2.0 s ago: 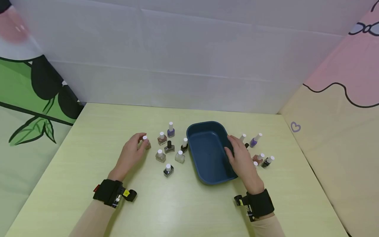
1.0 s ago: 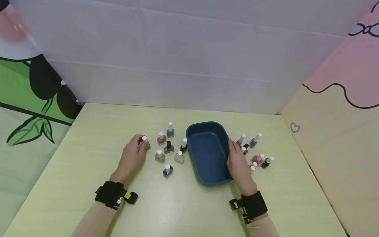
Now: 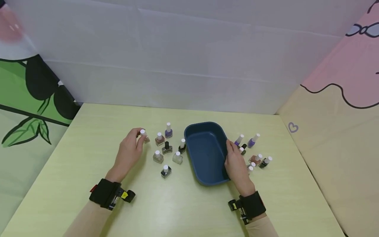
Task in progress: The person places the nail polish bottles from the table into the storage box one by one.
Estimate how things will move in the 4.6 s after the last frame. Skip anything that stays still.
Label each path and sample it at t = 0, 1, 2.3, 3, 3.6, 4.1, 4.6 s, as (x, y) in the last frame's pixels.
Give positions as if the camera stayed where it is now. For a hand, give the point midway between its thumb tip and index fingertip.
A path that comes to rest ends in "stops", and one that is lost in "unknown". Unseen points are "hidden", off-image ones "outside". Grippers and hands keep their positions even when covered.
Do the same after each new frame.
pink glitter nail polish bottle: (144, 136) (174, 134) (206, 153) (209, 160) (208, 165) (206, 168) (206, 168)
left hand: (139, 134) (170, 132) (199, 151) (202, 158) (201, 161) stops

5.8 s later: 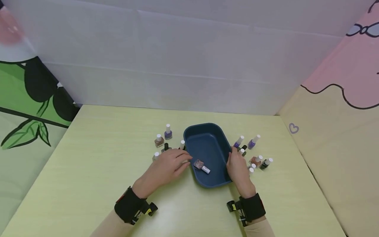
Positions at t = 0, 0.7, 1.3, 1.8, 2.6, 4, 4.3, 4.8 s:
black nail polish bottle with white cap: (165, 170) (165, 170) (166, 172) (166, 173) (164, 172) (175, 141) (191, 134) (210, 135)
left hand: (185, 161) (167, 165) (163, 169) (163, 172) (162, 171) (172, 143) (187, 138) (204, 136)

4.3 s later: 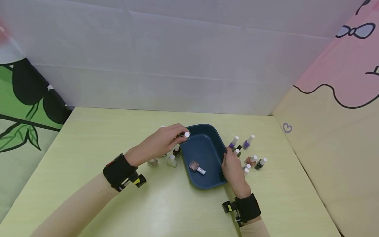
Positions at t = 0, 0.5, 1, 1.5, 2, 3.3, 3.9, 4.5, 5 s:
black nail polish bottle with white cap: (185, 136) (205, 136) (213, 143) hidden hidden (199, 153) stops
left hand: (181, 139) (199, 137) (203, 144) (204, 149) (203, 153) (201, 148) (189, 142) (173, 150) (171, 154)

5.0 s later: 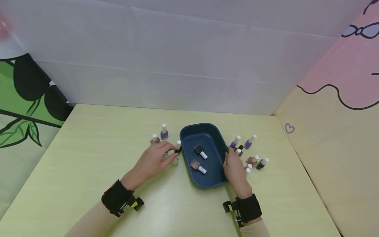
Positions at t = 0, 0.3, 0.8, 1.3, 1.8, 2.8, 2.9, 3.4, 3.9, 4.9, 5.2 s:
pale translucent nail polish bottle: (175, 161) (175, 161) (174, 159) (174, 160) (174, 160) (176, 131) (180, 129) (195, 121) hidden hidden hidden
left hand: (172, 153) (172, 154) (170, 156) (170, 156) (169, 156) (171, 129) (175, 127) (190, 120) (200, 118) (207, 144) (208, 146)

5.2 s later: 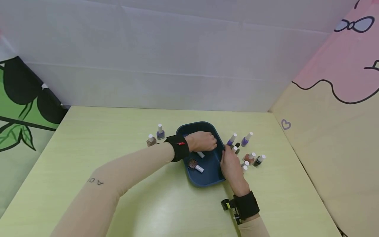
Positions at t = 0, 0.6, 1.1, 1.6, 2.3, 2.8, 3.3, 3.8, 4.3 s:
left hand: (205, 145) (203, 151) (205, 151) (205, 145) (195, 145) (179, 153) (177, 156) (179, 152) (181, 150)

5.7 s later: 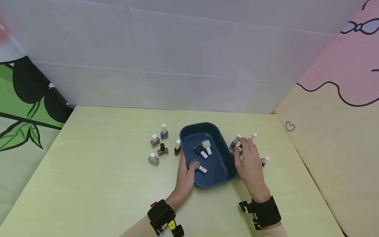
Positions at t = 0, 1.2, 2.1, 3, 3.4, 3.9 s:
mauve nail polish bottle: hidden (235, 153) (237, 138) (212, 149) (213, 159) (215, 164)
right hand: (230, 143) (232, 147) (237, 132) (207, 143) (205, 151) (201, 155)

